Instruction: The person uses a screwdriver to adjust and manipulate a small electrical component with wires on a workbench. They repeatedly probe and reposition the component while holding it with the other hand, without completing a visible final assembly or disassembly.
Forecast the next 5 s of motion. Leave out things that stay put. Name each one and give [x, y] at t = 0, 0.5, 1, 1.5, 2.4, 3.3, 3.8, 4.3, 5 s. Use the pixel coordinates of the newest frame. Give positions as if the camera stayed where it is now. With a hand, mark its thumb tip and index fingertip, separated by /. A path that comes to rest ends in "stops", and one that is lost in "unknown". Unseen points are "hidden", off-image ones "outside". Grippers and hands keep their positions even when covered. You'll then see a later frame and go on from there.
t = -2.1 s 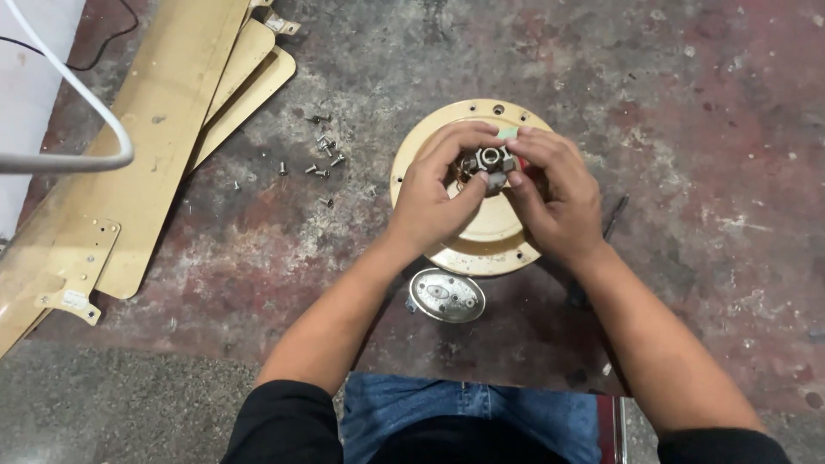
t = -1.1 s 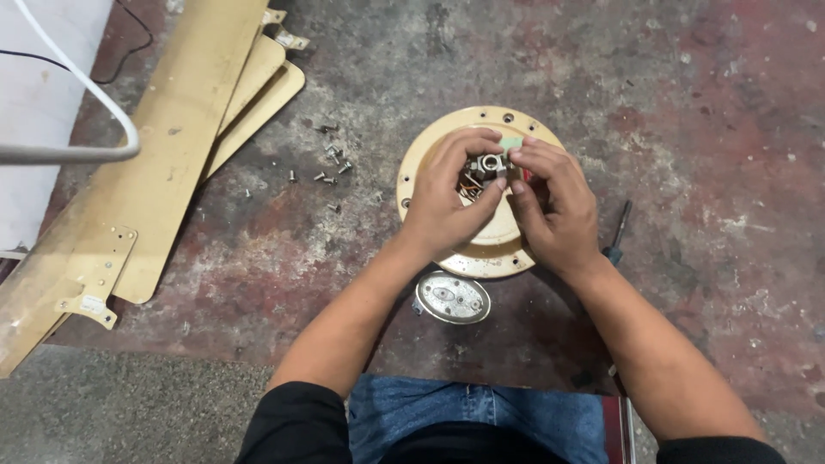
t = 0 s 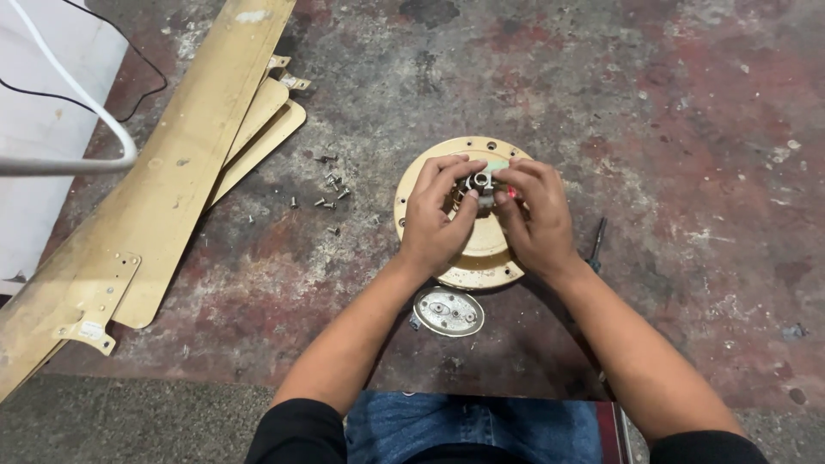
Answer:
cream ceiling fan motor with green capacitor and wires: [472, 211] [475, 213] [475, 210] [479, 212] [484, 215] [495, 209] [487, 208] stops
screwdriver with dark green handle: [594, 259] [594, 259] [594, 259] [594, 259] [574, 279] [543, 250] [537, 257] [540, 254] [543, 250]
left hand: [472, 194]/[481, 164] [476, 196]/[481, 164] [471, 189]/[480, 166] [471, 180]/[466, 167] [494, 218]/[493, 171] [488, 218]/[483, 184] [483, 202]/[483, 177] [485, 202]/[482, 183] [488, 204]/[482, 184]
right hand: [502, 191]/[505, 176] [502, 195]/[503, 167] [499, 201]/[499, 169] [498, 205]/[497, 171] [580, 310]/[551, 285] [554, 271]/[590, 264] [560, 277]/[547, 254] [555, 270]/[550, 249] [568, 270]/[545, 253]

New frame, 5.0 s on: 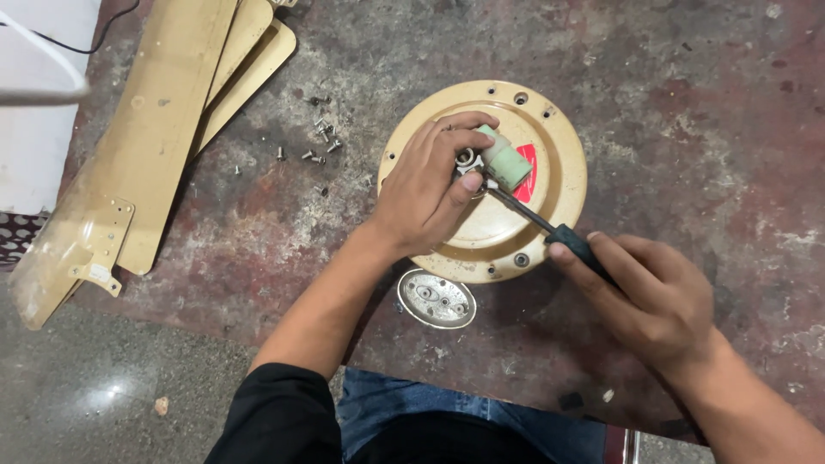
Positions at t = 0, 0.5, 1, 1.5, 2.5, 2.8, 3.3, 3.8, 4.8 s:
cream ceiling fan motor with green capacitor and wires: [482, 180] [482, 180] [479, 184] [476, 184] [471, 190] [468, 191] [464, 194] [464, 192] [466, 186]
screwdriver with dark green handle: [559, 236] [561, 231] [572, 229] [551, 256] [541, 227] [539, 195] [533, 200] [499, 269] [546, 233]
left hand: [480, 175]/[483, 139] [483, 123]/[480, 65] [496, 130]/[509, 132] [489, 142]/[504, 137] [488, 133]/[498, 130] [480, 132]/[493, 127] [479, 145]/[494, 138] [479, 137]/[492, 131] [483, 137]/[493, 130]
right hand: [592, 265]/[556, 245] [584, 259]/[549, 241] [592, 252]/[572, 233] [571, 270]/[566, 253] [499, 197]/[520, 193] [498, 184]/[528, 180] [508, 186]/[535, 194] [491, 205]/[518, 206] [504, 201]/[531, 215]

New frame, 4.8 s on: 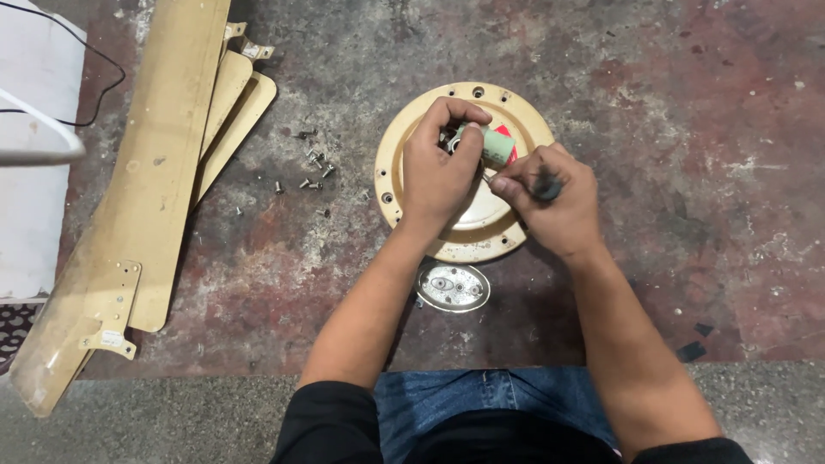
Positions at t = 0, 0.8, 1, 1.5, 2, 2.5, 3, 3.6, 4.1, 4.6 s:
cream ceiling fan motor with green capacitor and wires: [465, 173] [465, 175] [464, 177] [480, 177] [482, 175] [486, 177] [478, 173] [493, 170] [472, 166] [476, 169]
screwdriver with dark green handle: [547, 184] [545, 150] [519, 132] [530, 31] [539, 46] [550, 30] [564, 94] [525, 171] [546, 164] [544, 226]
left hand: [472, 128]/[479, 122] [468, 137]/[482, 124] [460, 137]/[482, 114] [470, 132]/[468, 35] [481, 118]/[485, 122] [447, 124]/[456, 136] [430, 137]/[442, 138] [436, 154]/[432, 151] [474, 225]/[474, 210] [488, 235]/[496, 216]
right hand: [498, 183]/[524, 189] [507, 169]/[528, 164] [511, 161]/[528, 146] [491, 96]/[520, 78] [482, 93]/[514, 83] [499, 60]/[525, 65] [500, 123]/[538, 120] [468, 171]/[516, 161] [500, 159]/[532, 168] [495, 205]/[538, 216]

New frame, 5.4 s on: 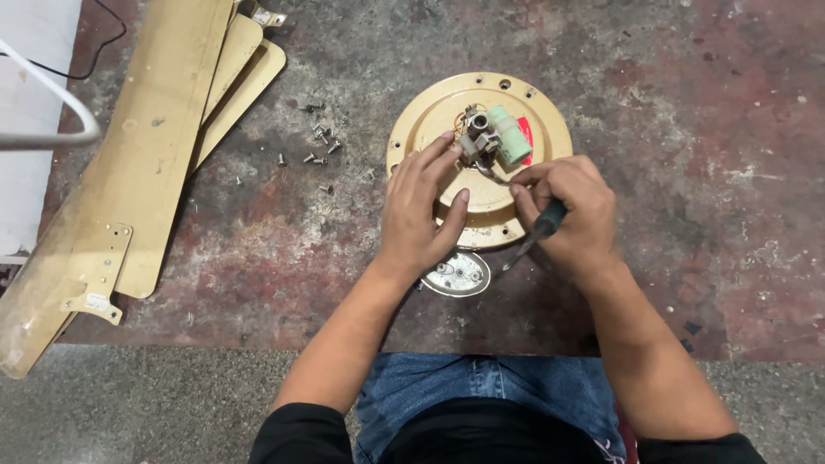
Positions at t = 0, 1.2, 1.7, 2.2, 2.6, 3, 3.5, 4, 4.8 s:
screwdriver with dark green handle: [545, 224] [559, 220] [573, 219] [588, 167] [618, 135] [639, 129] [694, 119] [752, 121] [823, 139]
left hand: [465, 194]/[451, 148] [498, 147]/[479, 110] [489, 147]/[467, 85] [469, 156]/[469, 104] [480, 167]/[470, 83] [426, 116]/[423, 89] [494, 174]/[455, 93] [499, 165]/[457, 86] [468, 140]/[441, 84]
right hand: [517, 188]/[548, 204] [513, 208]/[522, 206] [520, 208]/[526, 208] [568, 142]/[575, 136] [587, 133]/[595, 124] [606, 119]/[614, 121] [656, 106]/[657, 115] [708, 100]/[707, 109] [800, 111]/[789, 120]

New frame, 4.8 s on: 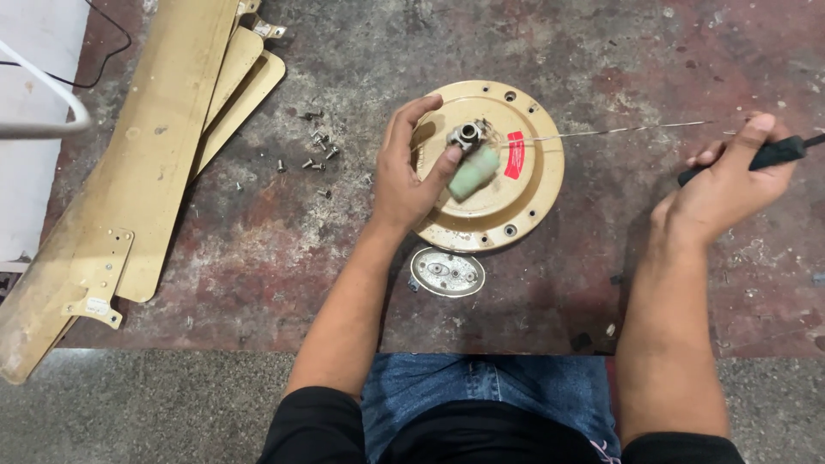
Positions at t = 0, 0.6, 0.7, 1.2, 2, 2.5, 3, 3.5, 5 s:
screwdriver with dark green handle: [786, 150] [789, 180] [769, 184] [782, 196] [742, 135] [701, 155] stops
left hand: [461, 149]/[436, 99] [464, 151]/[432, 95] [460, 152]/[433, 97] [472, 158]/[438, 98] [477, 162]/[456, 124] [481, 163]/[455, 106] [434, 127]/[441, 96] [478, 154]/[454, 113] [452, 174]/[472, 106]
right hand: [764, 124]/[755, 133] [824, 146]/[797, 158] [824, 152]/[801, 166] [821, 188]/[820, 198] [723, 133]/[746, 119] [493, 217]/[516, 170] [576, 144]/[584, 148] [520, 189]/[532, 190] [506, 199]/[515, 196]

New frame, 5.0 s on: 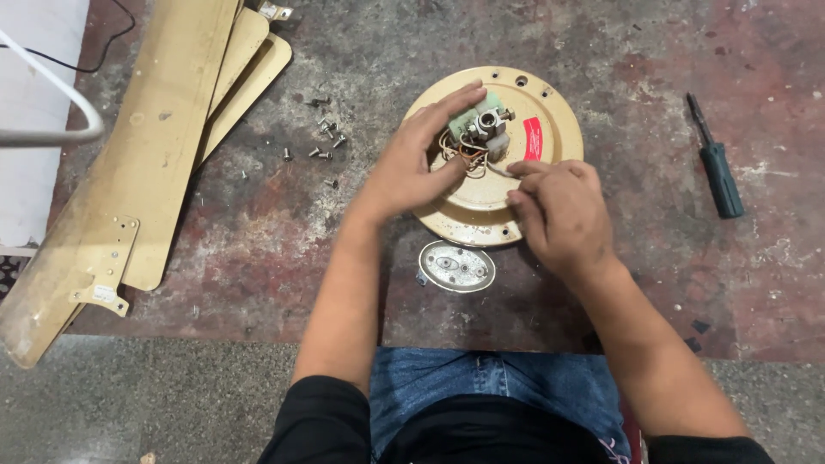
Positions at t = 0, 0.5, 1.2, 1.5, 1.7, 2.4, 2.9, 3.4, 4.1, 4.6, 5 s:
cream ceiling fan motor with green capacitor and wires: [491, 155] [487, 154] [478, 158] [466, 155] [468, 155] [470, 158] [467, 157] [468, 158] [468, 161] [470, 159] [470, 154]
left hand: [457, 166]/[480, 93] [476, 129]/[485, 96] [488, 197]/[469, 92] [502, 172]/[476, 102] [481, 132]/[451, 88] [412, 103]/[422, 108] [464, 169]/[439, 96] [437, 149]/[431, 98] [441, 163]/[436, 151] [440, 160]/[439, 145] [463, 169]/[442, 108]
right hand: [513, 194]/[523, 191] [511, 182]/[525, 157] [508, 182]/[517, 157] [517, 174]/[526, 162] [514, 180]/[524, 161] [525, 170]/[534, 148] [510, 189]/[527, 183] [515, 188]/[526, 180] [515, 188]/[517, 173] [518, 182]/[517, 164] [501, 198]/[511, 164]

